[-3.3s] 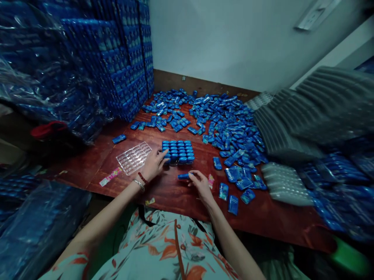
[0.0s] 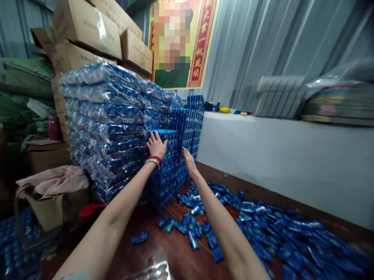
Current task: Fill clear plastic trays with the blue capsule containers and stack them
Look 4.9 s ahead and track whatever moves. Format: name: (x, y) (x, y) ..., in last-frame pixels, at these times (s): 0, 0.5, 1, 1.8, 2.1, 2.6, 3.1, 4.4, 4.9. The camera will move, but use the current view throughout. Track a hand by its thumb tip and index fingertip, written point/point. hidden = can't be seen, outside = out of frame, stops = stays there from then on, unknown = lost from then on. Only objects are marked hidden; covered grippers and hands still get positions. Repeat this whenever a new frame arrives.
clear plastic tray: (151, 273) outside outside stops
bunch of blue capsule containers: (257, 222) (257, 222) (257, 222) (274, 233) (250, 241) outside outside (214, 275) (214, 275)
left hand: (170, 136)/(156, 130) (166, 246)/(171, 237) (210, 249)/(213, 235) (273, 233)/(267, 225) (248, 238)/(248, 229) (196, 265)/(205, 253) outside outside outside
right hand: (185, 148)/(182, 147) outside outside (288, 227)/(290, 226) (259, 229)/(259, 223) outside outside outside outside

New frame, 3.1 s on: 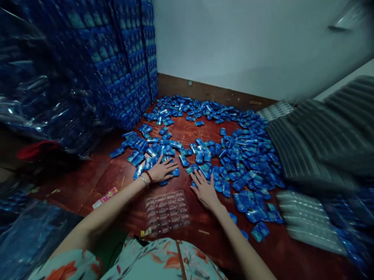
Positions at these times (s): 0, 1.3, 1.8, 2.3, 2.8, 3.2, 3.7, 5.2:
clear plastic tray: (168, 212) (168, 212) (168, 212) (168, 212) (168, 212) (177, 206) (179, 206) (178, 197)
blue capsule container: hidden (169, 162) (175, 183) (174, 186) (178, 187) hidden hidden (178, 179)
blue capsule container: hidden (192, 169) (194, 189) (191, 188) (187, 189) (185, 188) (184, 188) (187, 181)
left hand: (174, 176)/(180, 167) (166, 171)/(164, 166) (169, 184)/(168, 179) (166, 192)/(172, 184) (169, 189)/(170, 189) (175, 191)/(175, 191) (173, 188)/(174, 190) (169, 191)/(175, 185)
right hand: (191, 186)/(188, 174) (196, 171)/(190, 166) (195, 194)/(190, 189) (193, 194)/(189, 189) (195, 197)/(186, 189) (189, 194)/(182, 188) (187, 192)/(181, 188) (192, 196)/(184, 191)

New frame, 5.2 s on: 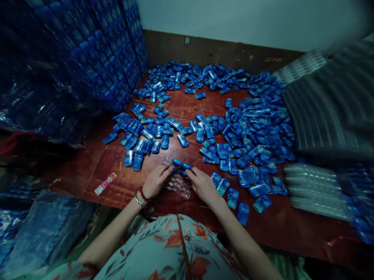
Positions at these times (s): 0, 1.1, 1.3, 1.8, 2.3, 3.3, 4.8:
blue capsule container: hidden hidden hidden (141, 146) (162, 175) (173, 173) (174, 169)
blue capsule container: hidden hidden hidden (207, 160) (182, 177) (182, 174) (185, 170)
left hand: (167, 174)/(174, 167) (172, 174)/(179, 168) (165, 168)/(170, 160) (146, 153)/(146, 145) (157, 180)/(159, 171) (168, 181)/(176, 175) (142, 168)/(138, 159)
right hand: (193, 177)/(184, 172) (181, 173)/(177, 167) (196, 168)/(195, 160) (209, 163)/(209, 160) (188, 181)/(183, 175) (185, 178)/(179, 172) (212, 170)/(209, 163)

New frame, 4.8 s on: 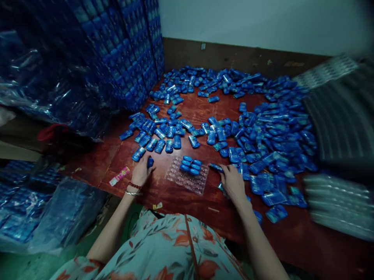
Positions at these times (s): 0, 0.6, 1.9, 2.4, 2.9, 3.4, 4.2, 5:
blue capsule container: (150, 162) (183, 174) (187, 168) stops
blue capsule container: (216, 167) (193, 177) (197, 171) stops
blue capsule container: hidden hidden (233, 186) (183, 179) (185, 177) (186, 172) stops
blue capsule container: hidden hidden (237, 192) (202, 179) (195, 180) (196, 175) stops
blue capsule container: hidden hidden hidden (245, 205) (245, 205) (228, 203) (202, 199) (181, 182)
blue capsule container: hidden hidden hidden (260, 217) (260, 217) (260, 217) (230, 202) (200, 184)
left hand: (153, 165)/(149, 156) (179, 177)/(185, 172) (227, 188)/(232, 179) (173, 184)/(182, 177) (178, 184)/(187, 181) (183, 189)/(196, 184) (201, 200)/(203, 198) (178, 187)/(185, 185)
right hand: (222, 172)/(220, 166) (200, 183)/(196, 177) (230, 190)/(235, 183) (207, 187)/(203, 182) (192, 186)/(189, 184) (232, 199)/(232, 190) (226, 196)/(225, 191) (202, 188)/(198, 182)

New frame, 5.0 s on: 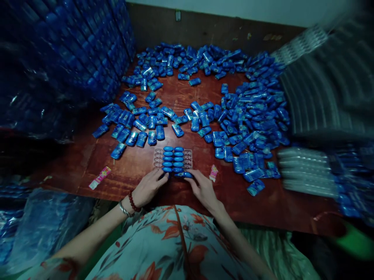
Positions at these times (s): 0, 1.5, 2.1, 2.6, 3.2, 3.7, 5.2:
blue capsule container: (184, 175) hidden (175, 173) stops
blue capsule container: hidden (151, 138) (151, 138) (152, 137) (142, 153) (157, 144) (158, 147)
blue capsule container: hidden (177, 130) (177, 130) (179, 129) (207, 145) (194, 146) (188, 149)
right hand: (188, 177)/(184, 171) (175, 153)/(179, 136) (181, 148)/(178, 136) (178, 131)/(181, 129) (203, 149)/(205, 142) (197, 148)/(196, 144) (196, 136)/(192, 130)

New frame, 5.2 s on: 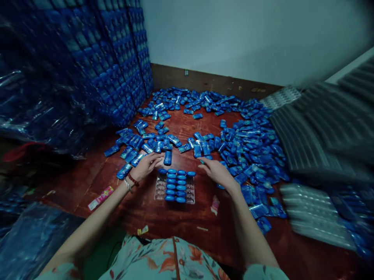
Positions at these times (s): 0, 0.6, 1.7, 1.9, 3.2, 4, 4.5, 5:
blue capsule container: (168, 158) (154, 159) (162, 176) stops
blue capsule container: hidden (204, 158) (191, 181) stops
blue capsule container: hidden hidden hidden hidden (139, 176) (160, 181) stops
blue capsule container: hidden hidden hidden hidden (209, 195) (189, 188) stops
blue capsule container: hidden hidden (124, 171) (124, 171) (124, 171) (124, 171) (124, 171) (127, 180)
left hand: (162, 160)/(166, 157) (153, 165)/(157, 158) (162, 178)/(166, 177) (161, 179)/(167, 176) (145, 179)/(145, 172) (158, 187)/(165, 184) (142, 182)/(142, 170) (125, 184)/(126, 179)
right hand: (198, 164)/(195, 158) (202, 162)/(203, 156) (198, 183)/(190, 181) (198, 183)/(191, 182) (211, 198)/(211, 192) (195, 192)/(187, 190) (199, 187)/(193, 178) (202, 180)/(201, 175)

